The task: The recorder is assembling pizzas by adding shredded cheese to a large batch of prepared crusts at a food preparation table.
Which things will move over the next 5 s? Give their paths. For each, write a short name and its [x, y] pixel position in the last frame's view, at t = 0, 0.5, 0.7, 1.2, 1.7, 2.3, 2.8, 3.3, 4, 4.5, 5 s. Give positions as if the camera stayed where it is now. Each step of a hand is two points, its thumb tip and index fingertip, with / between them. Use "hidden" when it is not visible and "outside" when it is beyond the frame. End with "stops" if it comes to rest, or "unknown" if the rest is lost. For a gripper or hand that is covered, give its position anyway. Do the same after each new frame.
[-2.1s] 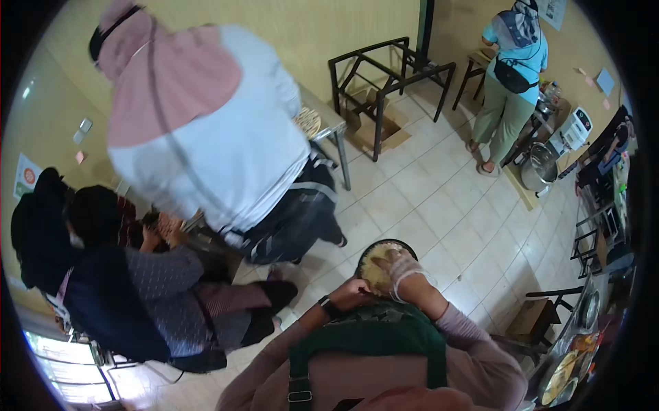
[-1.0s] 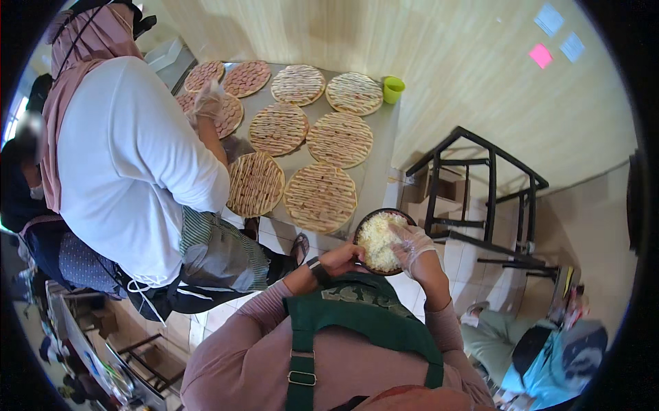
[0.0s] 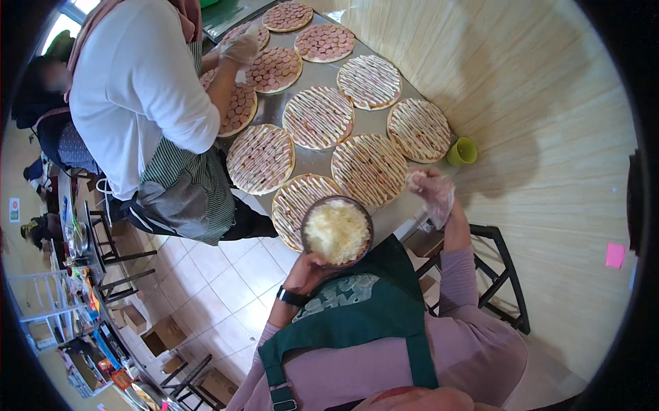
dark bowl of shredded cheese: [337, 232] [315, 232] [328, 230] [334, 232] [339, 234] [339, 238] [358, 221] [422, 177] [424, 181] [408, 188] [407, 190]
left hand: [323, 262]/[332, 239] [324, 262]/[321, 242] [339, 259]/[333, 242] [347, 260]/[340, 243] [350, 263]/[344, 245] [352, 266]/[344, 248] [364, 251]/[362, 233] [419, 203]/[420, 189] [418, 207]/[413, 191] [405, 217]/[402, 201] [403, 219]/[401, 203]
right hand: [416, 175]/[412, 171] [409, 137]/[406, 133] [408, 129]/[404, 129] [412, 108]/[410, 108] [432, 106]/[429, 103] [454, 126]/[449, 125] [445, 139]/[439, 129] [432, 188]/[418, 171] [457, 131]/[451, 128] [434, 108]/[430, 104] [436, 123]/[433, 115]

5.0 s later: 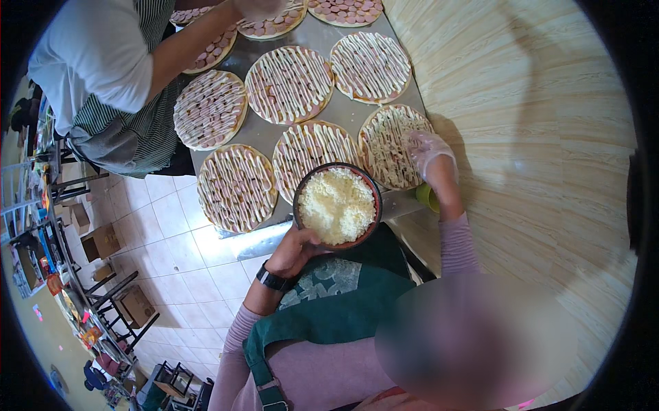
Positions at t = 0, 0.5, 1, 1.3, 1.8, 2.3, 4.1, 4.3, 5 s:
dark bowl of shredded cheese: [338, 207] [366, 202] [365, 205] [343, 204] [306, 212] [303, 214] [314, 210] [309, 212] [295, 224]
left hand: [317, 238]/[326, 217] [348, 229]/[352, 204] [345, 232]/[349, 209] [323, 239]/[331, 216] [293, 248]/[298, 222] [290, 251]/[293, 223] [300, 246]/[305, 220] [297, 248]/[302, 223] [284, 260]/[287, 232]
right hand: [412, 145]/[414, 134] [376, 213]/[367, 189] [427, 151]/[424, 144] [423, 131]/[417, 123] [392, 137]/[387, 128] [395, 170]/[389, 162] [408, 135]/[404, 131] [405, 124]/[402, 121] [362, 209]/[354, 188]

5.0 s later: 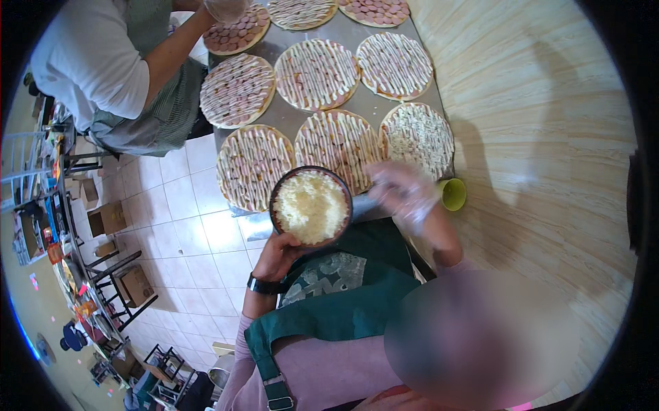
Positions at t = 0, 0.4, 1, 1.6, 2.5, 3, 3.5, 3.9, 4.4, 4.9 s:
dark bowl of shredded cheese: [311, 207] [324, 216] [312, 208] [302, 211] [309, 225] [268, 232] [259, 227] [265, 227] [307, 226] [298, 225]
left hand: [296, 241]/[302, 215] [307, 247]/[318, 226] [295, 244]/[302, 216] [289, 242]/[294, 218] [294, 251]/[295, 223] [261, 265]/[264, 243] [256, 260]/[260, 236] [261, 257]/[264, 233] [296, 252]/[287, 220] [288, 254]/[280, 225]
right hand: [381, 193]/[375, 172] [336, 223]/[331, 208] [457, 143]/[454, 140] [352, 193]/[345, 178] [353, 153]/[350, 151] [342, 120]/[336, 115] [330, 171]/[312, 169] [338, 170]/[329, 165] [315, 237]/[298, 222] [323, 135]/[320, 128]

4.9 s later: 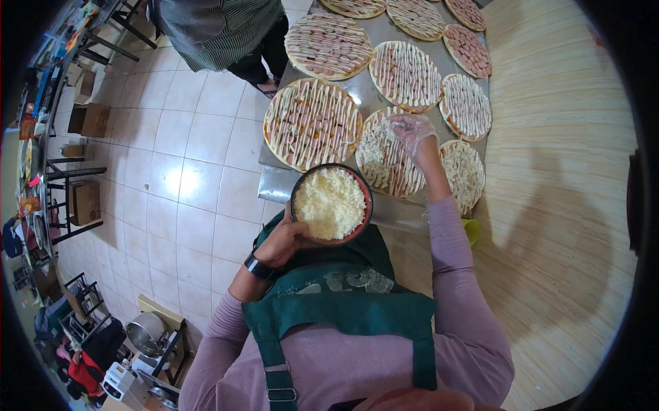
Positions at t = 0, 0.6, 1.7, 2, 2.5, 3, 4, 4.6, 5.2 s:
dark bowl of shredded cheese: [331, 204] [315, 199] [349, 210] [340, 205] [320, 201] [320, 201] [365, 205] [336, 197] [336, 197]
left hand: [309, 232]/[306, 197] [295, 228]/[301, 203] [327, 231]/[325, 197] [319, 230]/[320, 199] [299, 230]/[306, 204] [299, 230]/[307, 207] [341, 227]/[341, 193] [312, 223]/[312, 193] [313, 226]/[313, 195]
right hand: [396, 130]/[393, 122] [414, 134]/[410, 128] [354, 223]/[351, 202] [397, 188]/[393, 181] [426, 182]/[423, 172] [415, 179]/[411, 169] [404, 192]/[400, 181] [431, 144]/[427, 136] [414, 124]/[415, 115]

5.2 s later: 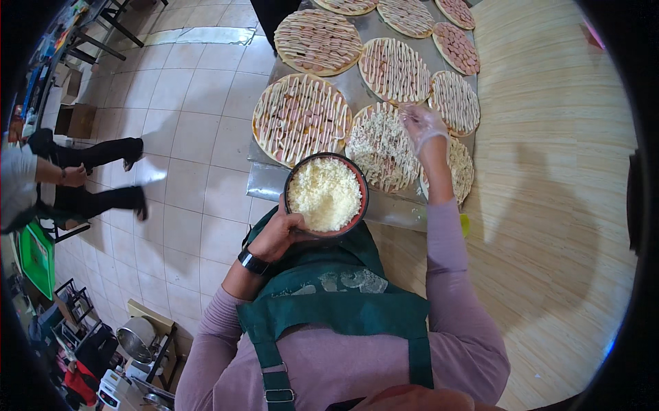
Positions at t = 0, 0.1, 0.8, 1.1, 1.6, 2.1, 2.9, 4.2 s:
dark bowl of shredded cheese: [325, 194] [327, 196] [329, 202] [310, 196] [297, 194] [310, 169] [269, 163] [207, 191]
left hand: [303, 224]/[302, 193] [304, 225]/[303, 193] [308, 228]/[307, 196] [292, 228]/[292, 198] [286, 230]/[290, 208] [298, 207]/[311, 195] [246, 201]/[255, 169] [202, 230]/[208, 207]
right hand: [403, 119]/[404, 111] [377, 152]/[376, 140] [395, 169]/[391, 164] [390, 155]/[386, 149] [399, 111]/[396, 106] [307, 181]/[295, 153] [272, 161]/[269, 145] [290, 150]/[272, 143]

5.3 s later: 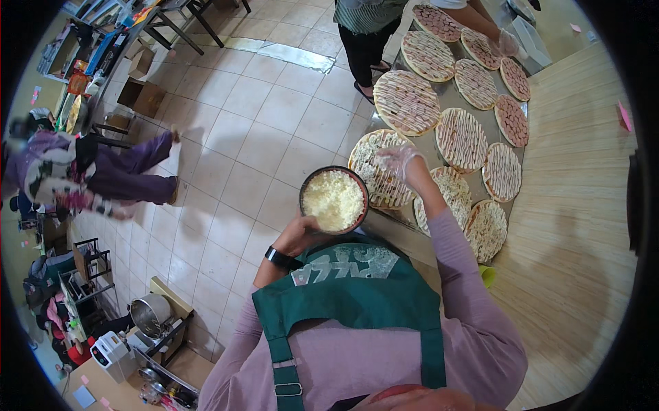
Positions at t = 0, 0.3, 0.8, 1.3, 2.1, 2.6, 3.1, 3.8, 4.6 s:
dark bowl of shredded cheese: [334, 200] [325, 201] [339, 201] [352, 207] [315, 201] [319, 202] [360, 204] [339, 199] [327, 200]
left hand: [317, 223]/[327, 214] [310, 226]/[319, 215] [321, 225]/[320, 200] [336, 227]/[344, 208] [301, 228]/[307, 210] [305, 226]/[315, 214] [342, 226]/[351, 205] [321, 223]/[331, 212] [311, 225]/[323, 215]
right hand: [384, 159]/[380, 153] [397, 143]/[392, 137] [369, 188]/[364, 169] [369, 207]/[364, 196] [409, 188]/[403, 181] [392, 169]/[391, 164] [365, 209]/[362, 199] [422, 160]/[420, 154] [410, 151]/[408, 147]

